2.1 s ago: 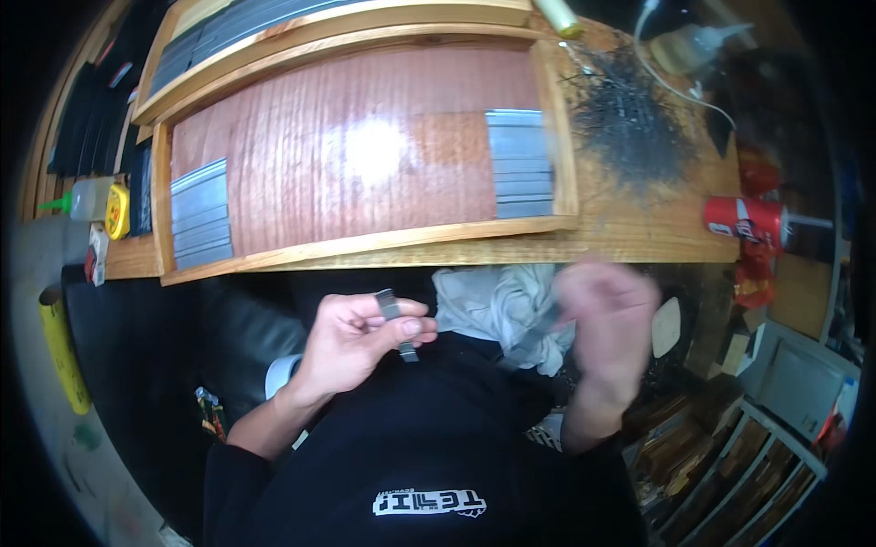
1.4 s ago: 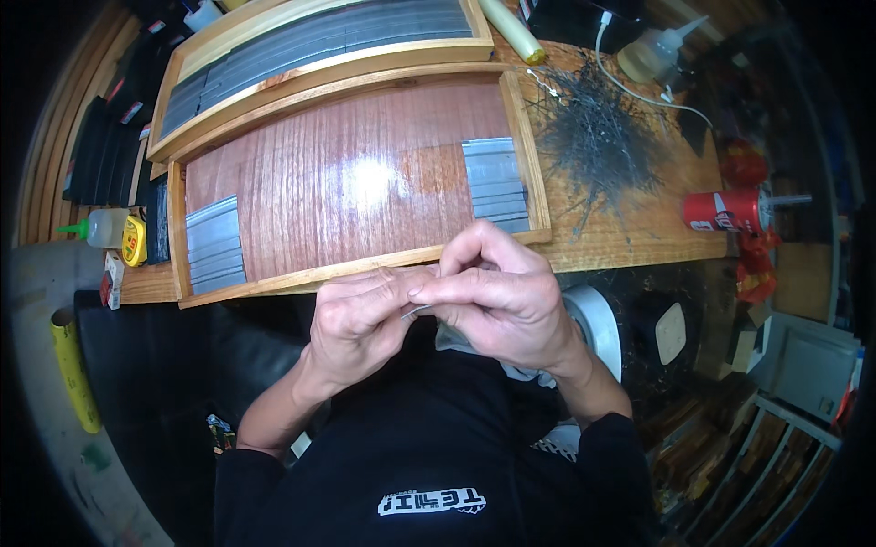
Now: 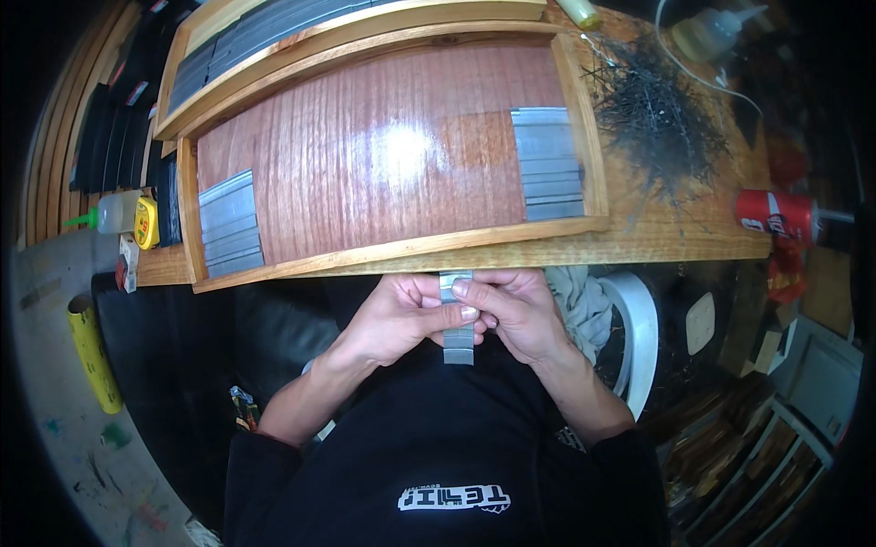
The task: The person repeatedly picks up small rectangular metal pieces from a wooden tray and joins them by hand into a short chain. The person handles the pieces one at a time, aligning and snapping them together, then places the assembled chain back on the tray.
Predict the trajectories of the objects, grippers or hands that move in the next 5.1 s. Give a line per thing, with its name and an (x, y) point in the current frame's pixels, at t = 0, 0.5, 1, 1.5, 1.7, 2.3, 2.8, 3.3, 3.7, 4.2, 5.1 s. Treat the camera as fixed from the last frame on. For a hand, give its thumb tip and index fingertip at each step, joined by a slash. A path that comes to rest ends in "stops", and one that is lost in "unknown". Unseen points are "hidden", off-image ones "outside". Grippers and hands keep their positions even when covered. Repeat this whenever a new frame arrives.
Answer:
left hand: (472, 311)/(484, 304) (462, 330)/(466, 316) (463, 331)/(470, 319) (465, 329)/(476, 316) (460, 331)/(471, 318) (463, 334)/(473, 321) (466, 334)/(471, 315) (467, 336)/(473, 320) (469, 339)/(474, 323) (466, 340)/(474, 320) (455, 292)/(478, 272)
right hand: (460, 288)/(449, 286) (448, 325)/(445, 310) (447, 335)/(447, 322) (447, 339)/(454, 313) (454, 339)/(456, 314) (455, 338)/(459, 319) (461, 334)/(459, 321) (461, 337)/(462, 325) (460, 339)/(458, 326) (459, 339)/(462, 326) (456, 319)/(447, 300)

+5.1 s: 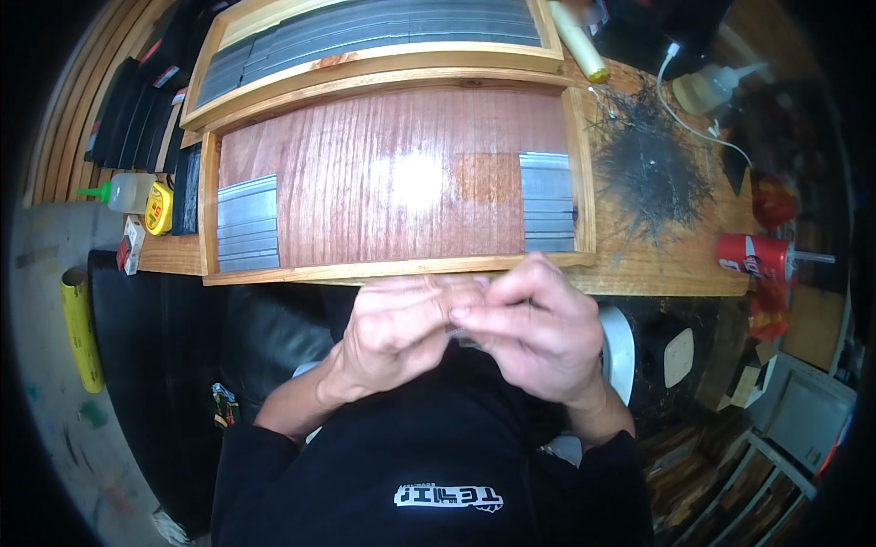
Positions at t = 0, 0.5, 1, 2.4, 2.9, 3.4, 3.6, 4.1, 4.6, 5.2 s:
stack of thin gray metal strips: (452, 324) (451, 330) (436, 339) (440, 335) (436, 333) (437, 334) (438, 334) (438, 334) (442, 332) (443, 324)
left hand: (457, 309)/(482, 293) (462, 337)/(469, 321) (450, 345)/(458, 328) (448, 343)/(457, 326) (449, 341)/(456, 320) (450, 342)/(457, 323) (450, 343)/(457, 322) (451, 341)/(456, 323) (452, 340)/(461, 319) (455, 329)/(469, 303)
right hand: (459, 332)/(456, 313) (447, 344)/(451, 320) (439, 349)/(436, 332) (436, 346)/(434, 323) (444, 342)/(447, 323) (448, 339)/(457, 328) (451, 338)/(462, 328) (454, 334)/(463, 327) (464, 332)/(469, 322) (465, 330)/(464, 311)

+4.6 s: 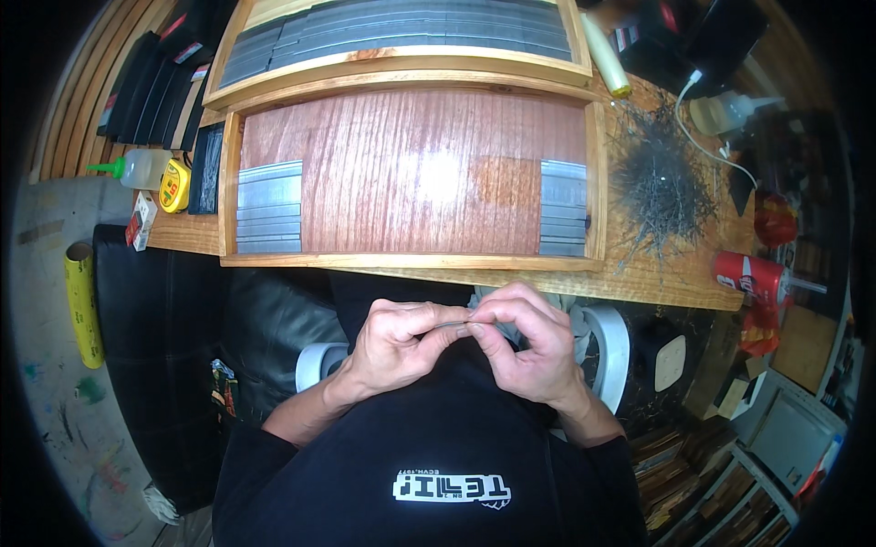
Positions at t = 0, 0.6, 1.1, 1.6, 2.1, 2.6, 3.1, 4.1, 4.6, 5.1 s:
left hand: (463, 331)/(473, 312) (468, 321)/(484, 299) (469, 314)/(488, 293) (472, 311)/(488, 290) (465, 340)/(473, 318) stops
right hand: (477, 325)/(483, 317) (480, 324)/(481, 307) (472, 316)/(469, 299) (470, 312)/(471, 295) (461, 338)/(464, 320) (461, 339)/(465, 327) (458, 341)/(458, 324) (459, 339)/(465, 328) (465, 335)/(468, 325) (463, 332)/(467, 320)

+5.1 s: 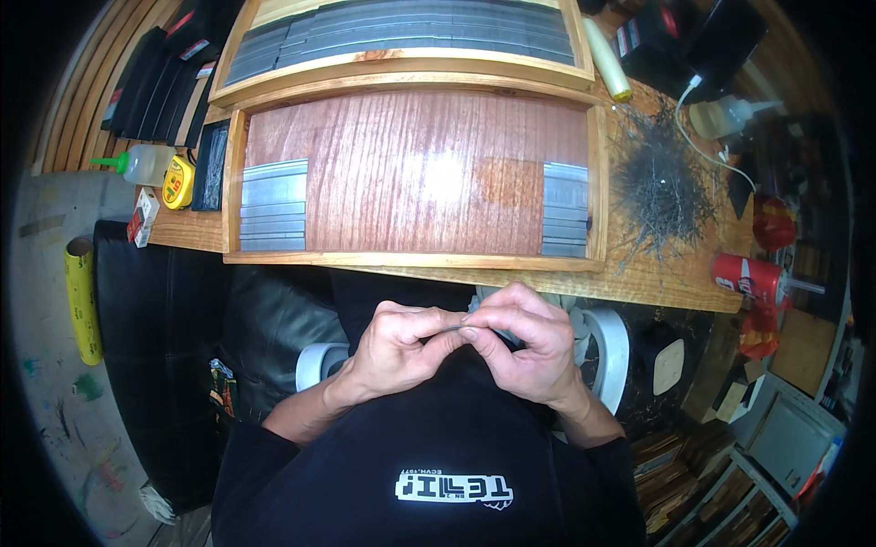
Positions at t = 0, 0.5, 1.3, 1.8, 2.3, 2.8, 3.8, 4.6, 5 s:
stack of thin gray metal strips: (453, 328) (451, 316) (478, 311) (462, 325) (457, 328) (460, 329) (463, 330) (474, 324) (474, 321)
left hand: (467, 337)/(475, 317) (468, 320)/(477, 301) (478, 311)/(494, 293) (473, 329)/(479, 320) (474, 333)/(479, 322) (472, 333)/(470, 333) (476, 337)/(485, 321) (490, 330)/(504, 308) (472, 332)/(478, 323)
right hand: (466, 331)/(470, 319) (620, 293)/(625, 284) (479, 315)/(476, 294) (465, 331)/(465, 318) (460, 340)/(460, 324) (464, 336)/(464, 320) (471, 336)/(471, 322) (611, 300)/(613, 292) (477, 338)/(497, 297)

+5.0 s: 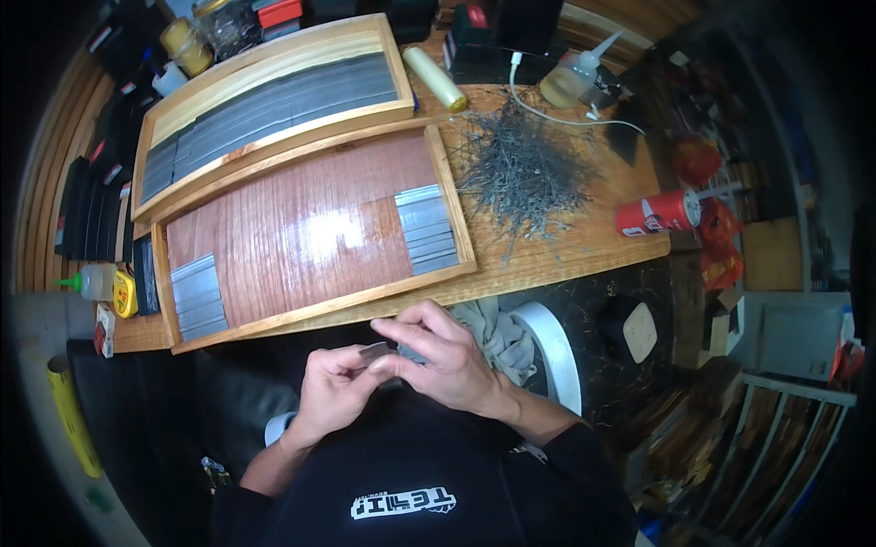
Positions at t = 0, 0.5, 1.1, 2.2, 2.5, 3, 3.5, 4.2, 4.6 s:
stack of thin gray metal strips: (378, 353) (380, 356) (342, 364) (392, 351) (396, 370) (397, 377) (393, 380) (384, 381) (385, 388)
left hand: (384, 364)/(388, 354) (385, 354)/(391, 345) (384, 367)/(388, 320) (399, 347)/(407, 342) (406, 366)/(415, 361) (405, 372)/(417, 365) (400, 377)/(412, 370) (392, 375)/(403, 361) (392, 381)/(402, 356)
right hand: (382, 367)/(384, 326) (403, 406)/(389, 395) (424, 386)/(415, 385) (393, 403)/(390, 394) (409, 337)/(404, 343) (393, 360)/(384, 353) (380, 362)/(376, 352) (395, 356)/(394, 358) (407, 355)/(406, 350)

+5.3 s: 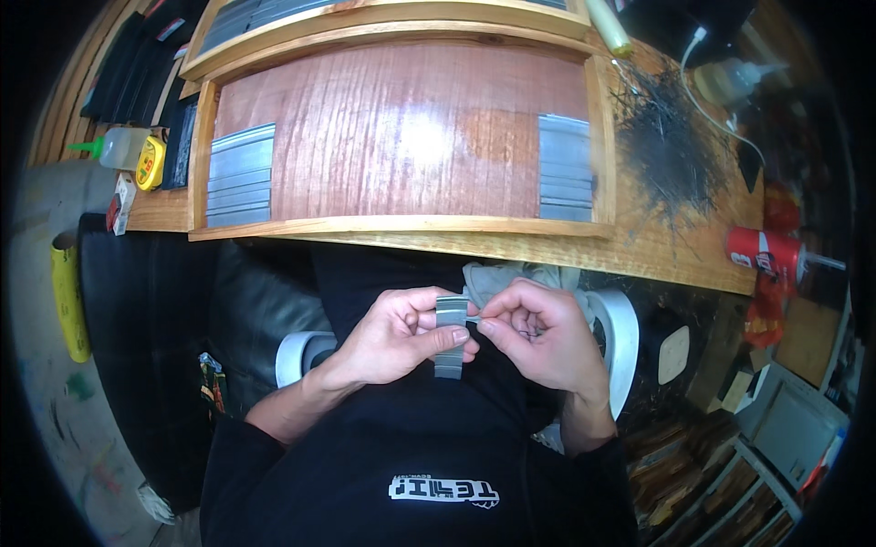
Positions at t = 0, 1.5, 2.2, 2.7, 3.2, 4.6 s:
stack of thin gray metal strips: (450, 336) (462, 320) (468, 301) (460, 304) (454, 327) (451, 335)
left hand: (462, 334)/(477, 312) (473, 309)/(484, 295) (478, 301)/(486, 295) (474, 297)/(484, 291) (470, 323)/(483, 314) (465, 331)/(479, 319)
right hand: (487, 323)/(489, 314) (479, 375)/(470, 363) (448, 359)/(450, 347) (473, 282)/(461, 270) (468, 293)/(455, 287) (467, 314)/(473, 288)

